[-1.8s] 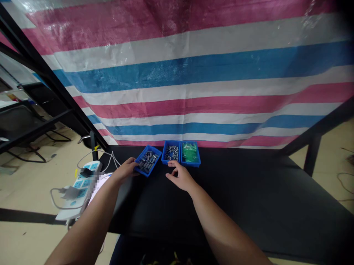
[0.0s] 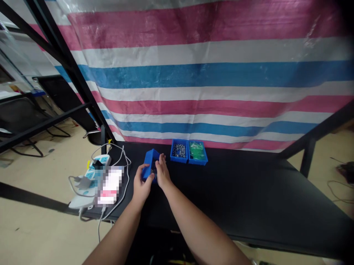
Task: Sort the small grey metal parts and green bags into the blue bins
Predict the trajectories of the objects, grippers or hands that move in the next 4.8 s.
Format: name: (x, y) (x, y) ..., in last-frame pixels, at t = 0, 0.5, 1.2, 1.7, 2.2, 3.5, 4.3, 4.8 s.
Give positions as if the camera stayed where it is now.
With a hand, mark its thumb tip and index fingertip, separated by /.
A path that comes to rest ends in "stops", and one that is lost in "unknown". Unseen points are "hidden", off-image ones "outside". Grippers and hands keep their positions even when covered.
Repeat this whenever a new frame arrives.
blue plastic bin: (150, 164) (158, 164) (157, 163) (155, 161) (149, 161) hidden (155, 149) (146, 150)
bunch of grey metal sleeves: (154, 172) hidden hidden hidden hidden (156, 173) (156, 173) (152, 178)
left hand: (153, 174)/(150, 167) (163, 172)/(153, 161) (161, 170)/(156, 162) (157, 169)/(154, 162) (149, 170)/(147, 161) unknown

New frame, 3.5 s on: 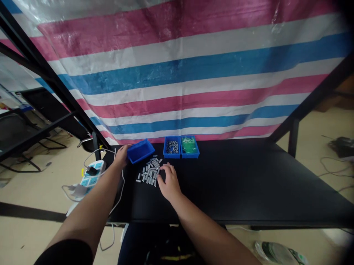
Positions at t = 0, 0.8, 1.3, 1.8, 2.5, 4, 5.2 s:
blue plastic bin: hidden (149, 149) (140, 151) (146, 150) (158, 147) stops
bunch of grey metal sleeves: (150, 172) (150, 172) (148, 178) (148, 176) (152, 178) (160, 176) (171, 179)
right hand: (161, 175)/(159, 168) (159, 180)/(160, 165) (140, 166)/(152, 155) (145, 172)/(151, 161) (164, 170)/(163, 161) (160, 194)/(159, 163) (169, 192)/(171, 167)

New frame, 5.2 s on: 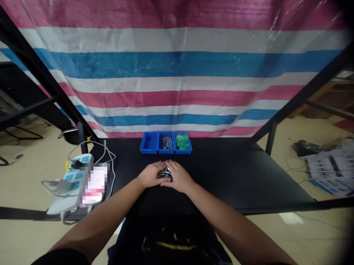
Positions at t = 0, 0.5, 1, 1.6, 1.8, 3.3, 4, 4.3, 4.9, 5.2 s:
blue plastic bin: (150, 143) (150, 143) (150, 143) (150, 143) (150, 143) (150, 140) (142, 142) stops
blue plastic bin: (166, 143) (166, 143) (166, 143) (166, 143) (166, 143) (166, 143) (166, 143) (170, 148) (178, 150) (173, 153)
blue plastic bin: (183, 143) (183, 143) (183, 143) (183, 143) (183, 143) hidden (197, 142) stops
bunch of shiny metal screws: (166, 143) (166, 143) (166, 143) (166, 143) (166, 143) (166, 143) (166, 143) (170, 147) (177, 151) (174, 156)
bunch of green plastic bags: (183, 141) (183, 141) (183, 141) (183, 141) (183, 141) hidden (197, 141) stops
left hand: (170, 182)/(172, 166) (169, 179)/(171, 165) (166, 182)/(169, 164) (168, 185)/(169, 165) (167, 185)/(169, 165) (156, 150)/(156, 146) (162, 157)/(163, 147) (164, 156)/(166, 153) (171, 165)/(167, 158) (168, 180)/(161, 156)

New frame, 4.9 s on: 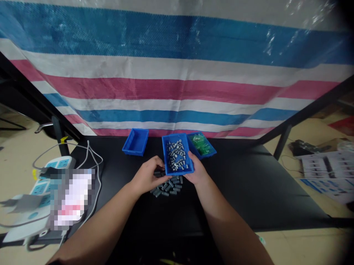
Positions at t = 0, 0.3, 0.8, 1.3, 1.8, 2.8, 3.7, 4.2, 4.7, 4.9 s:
blue plastic bin: (178, 154) (172, 158) (166, 163) (165, 162) (166, 163) (173, 162) (175, 160) (178, 147) (167, 145) (166, 145)
bunch of shiny metal screws: (177, 156) (173, 162) (166, 163) (162, 175) (164, 180) (167, 183) stops
left hand: (169, 176)/(165, 167) (165, 194)/(158, 162) (172, 197)/(159, 165) (172, 196)/(160, 168) (172, 196)/(161, 168) (173, 196)/(165, 170) unknown
right hand: (187, 150)/(177, 148) (178, 158)/(177, 146) (167, 169)/(170, 149) (164, 172)/(168, 150) (165, 177)/(168, 151) (173, 173)/(175, 148) (178, 174)/(179, 148) (183, 148)/(185, 141) (174, 149)/(177, 141) (169, 155)/(170, 149)

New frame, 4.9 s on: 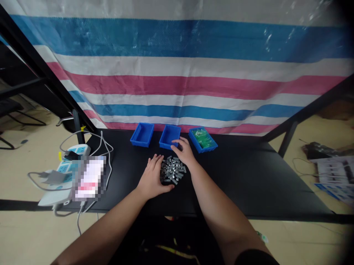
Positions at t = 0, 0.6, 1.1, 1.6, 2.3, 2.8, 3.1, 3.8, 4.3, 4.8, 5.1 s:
blue plastic bin: (142, 135) (144, 133) (153, 132) (151, 135) stops
blue plastic bin: (203, 139) (203, 139) (203, 140) (208, 148) (191, 177) (187, 163) (175, 161) (172, 158) (180, 157) (203, 146) (198, 144)
bunch of green plastic bags: (203, 138) (203, 138) (202, 137) (211, 144) (191, 174) (188, 161) (176, 160) (162, 164) (170, 173) stops
left hand: (172, 186)/(165, 157) (156, 148)/(157, 136) (163, 145)/(164, 143) (162, 168)/(165, 161) (186, 192)/(178, 161) (172, 189)/(155, 158) (172, 191)/(150, 157) (172, 190)/(152, 158) (172, 189)/(153, 158) (171, 190)/(157, 159) (171, 188)/(157, 158)
right hand: (172, 147)/(173, 141) (178, 147)/(179, 138) (199, 149)/(215, 143) (211, 153)/(221, 147) (215, 178)/(202, 176) (213, 164)/(203, 161) (195, 164)/(191, 162) (174, 179)/(173, 170) (182, 179)/(183, 170) (204, 157)/(220, 152) (209, 141)/(215, 142)

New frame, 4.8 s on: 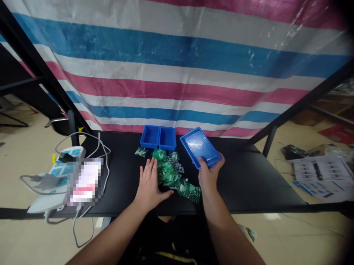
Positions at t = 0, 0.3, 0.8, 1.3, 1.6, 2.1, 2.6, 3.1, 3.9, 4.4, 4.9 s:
blue plastic bin: (200, 147) (194, 145) (191, 141) (188, 138) (184, 137) stops
small green bag: (173, 157) (173, 157) (173, 157) (173, 157) (173, 157) (173, 157) (173, 157) (173, 157) (174, 154) (182, 153) (184, 153)
left hand: (171, 190)/(157, 159) (170, 188)/(157, 159) (151, 162)/(144, 147) (142, 142)/(139, 135) (143, 142)/(142, 136) (143, 142)/(142, 137) (139, 147)/(136, 143) (135, 151)/(139, 152) (135, 154)/(137, 159) (136, 154)/(141, 157) (139, 154)/(142, 159)
right hand: (201, 158)/(215, 152) (204, 143)/(209, 144) (196, 146)/(202, 143) (193, 144)/(197, 140) (188, 146)/(192, 140) (189, 146)/(191, 141) (190, 149)/(189, 146) (183, 158)/(179, 154) (180, 158)/(177, 158) (189, 150)/(188, 150) (190, 149)/(190, 151)

